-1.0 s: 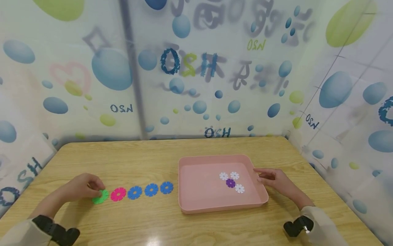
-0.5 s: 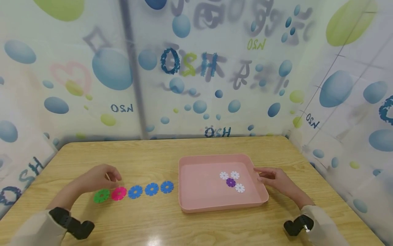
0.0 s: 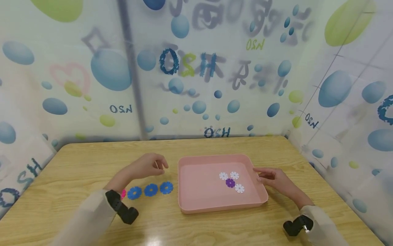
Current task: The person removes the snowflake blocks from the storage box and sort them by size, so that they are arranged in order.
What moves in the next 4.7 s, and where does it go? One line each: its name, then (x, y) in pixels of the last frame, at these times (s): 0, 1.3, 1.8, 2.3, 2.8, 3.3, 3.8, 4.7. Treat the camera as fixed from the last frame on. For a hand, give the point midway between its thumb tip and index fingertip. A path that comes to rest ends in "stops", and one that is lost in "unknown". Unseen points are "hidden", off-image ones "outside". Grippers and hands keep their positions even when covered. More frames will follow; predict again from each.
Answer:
small white snowflake block: (223, 176) (223, 176) (223, 176) (224, 175) (224, 175) (222, 175) (217, 173) (176, 175)

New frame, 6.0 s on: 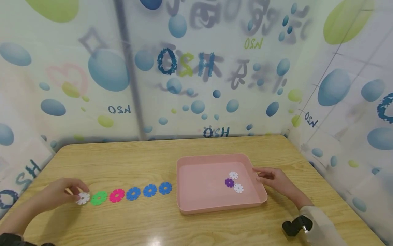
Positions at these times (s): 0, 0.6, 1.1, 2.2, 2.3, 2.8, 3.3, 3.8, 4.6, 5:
left hand: (80, 196) (79, 198) (79, 198) (150, 173) (159, 171) (197, 172) (219, 181) (225, 182) stops

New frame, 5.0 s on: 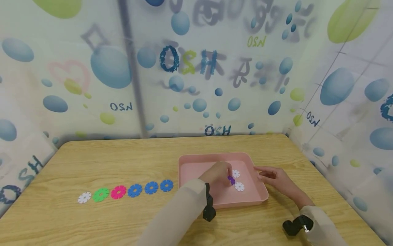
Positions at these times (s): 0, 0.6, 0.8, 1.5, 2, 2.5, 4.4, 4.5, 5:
purple snowflake block: (232, 181) (231, 181) (230, 181) (224, 179) (213, 173) (189, 167) (71, 197) stops
left hand: (228, 181) (227, 182) (227, 181) (222, 178) (211, 172) (187, 166) (66, 195) stops

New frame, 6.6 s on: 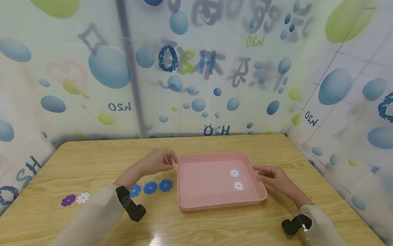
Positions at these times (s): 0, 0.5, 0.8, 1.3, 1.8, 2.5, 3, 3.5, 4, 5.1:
small white snowflake block: (234, 173) (234, 173) (234, 173) (234, 173) (235, 173) (233, 172) (229, 172) (221, 171) (198, 172) (96, 189)
left hand: (172, 165) (200, 169) (213, 172) (229, 173) (231, 175) (230, 174) (225, 170) (218, 168) (195, 168) (91, 186)

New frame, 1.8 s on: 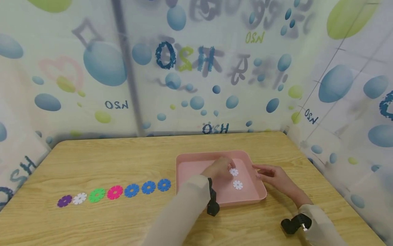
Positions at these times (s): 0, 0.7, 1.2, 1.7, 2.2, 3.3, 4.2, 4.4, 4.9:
small white snowflake block: (234, 172) (232, 171) (228, 171) (220, 170) (196, 171) (92, 190) (49, 203) stops
left hand: (230, 174) (229, 173) (224, 169) (217, 168) (193, 168) (88, 186) (47, 200) stops

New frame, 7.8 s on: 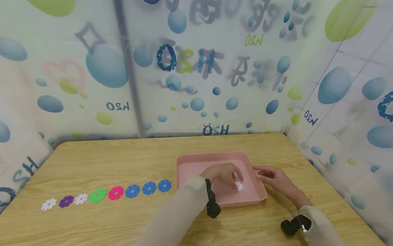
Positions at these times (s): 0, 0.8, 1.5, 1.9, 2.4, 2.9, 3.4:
small white snowflake block: (239, 186) (238, 186) (235, 182) (232, 178) (221, 171) (194, 165) (160, 164)
left hand: (236, 185) (235, 187) (232, 181) (231, 176) (219, 169) (192, 163) (157, 162)

